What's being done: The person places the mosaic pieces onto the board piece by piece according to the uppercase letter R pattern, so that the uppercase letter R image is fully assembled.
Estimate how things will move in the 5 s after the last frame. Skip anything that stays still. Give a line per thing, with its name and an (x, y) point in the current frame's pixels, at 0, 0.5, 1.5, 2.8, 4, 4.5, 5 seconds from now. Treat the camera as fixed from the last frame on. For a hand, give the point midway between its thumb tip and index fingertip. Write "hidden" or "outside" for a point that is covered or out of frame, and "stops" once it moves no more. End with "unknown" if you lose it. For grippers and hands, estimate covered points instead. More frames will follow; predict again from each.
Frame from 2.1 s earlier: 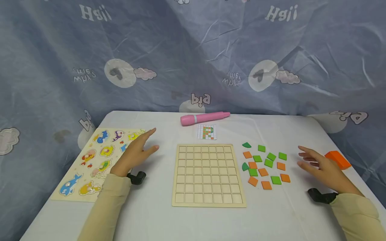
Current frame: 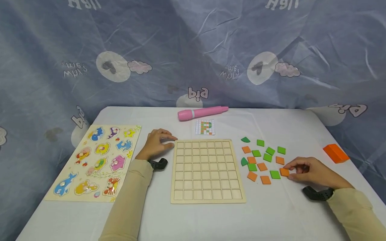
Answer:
orange square tile: (285, 172) (280, 167) (253, 153) (217, 146) (199, 150) (196, 151) (196, 151)
right hand: (292, 174) (288, 169) (259, 155) (223, 146) (204, 150) stops

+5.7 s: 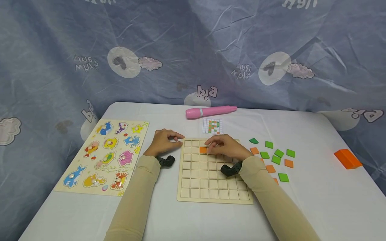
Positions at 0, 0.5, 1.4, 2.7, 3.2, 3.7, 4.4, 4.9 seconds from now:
right hand: (212, 149) (227, 148) (262, 159) (298, 167) (295, 177) (295, 178) (294, 178) (294, 174)

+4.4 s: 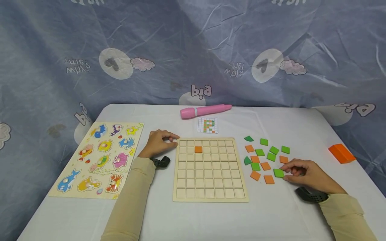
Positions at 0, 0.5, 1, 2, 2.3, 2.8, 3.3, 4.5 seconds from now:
light green square tile: (279, 173) (279, 169) (275, 167) (256, 156) (251, 152) (241, 153) (230, 153) (211, 148)
right hand: (289, 174) (289, 170) (284, 168) (265, 157) (259, 154) (250, 155) (239, 153) (218, 148)

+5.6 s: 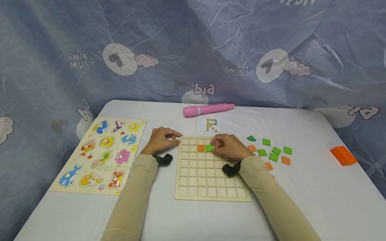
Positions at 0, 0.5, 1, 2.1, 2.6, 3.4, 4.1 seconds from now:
right hand: (216, 149) (218, 148) (233, 147) (275, 164) (280, 170) (280, 180) (280, 181)

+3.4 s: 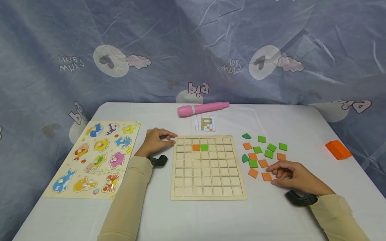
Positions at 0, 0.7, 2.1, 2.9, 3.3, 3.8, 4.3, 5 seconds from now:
orange square tile: (267, 177) (267, 178) (252, 159) (232, 150) (224, 147) (217, 147) (213, 147) (212, 147)
right hand: (275, 176) (276, 178) (260, 161) (240, 152) (231, 149) (223, 148) (220, 148) (218, 147)

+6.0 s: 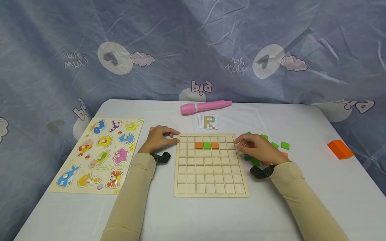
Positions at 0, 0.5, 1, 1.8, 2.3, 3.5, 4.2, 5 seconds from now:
dark green quarter-circle tile: (247, 157) (247, 157) (247, 156) (248, 155) (250, 153) (238, 145) (226, 143) (222, 145)
right hand: (241, 147) (251, 152) (250, 158) (252, 158) (254, 155) (244, 145) (232, 142) (228, 144)

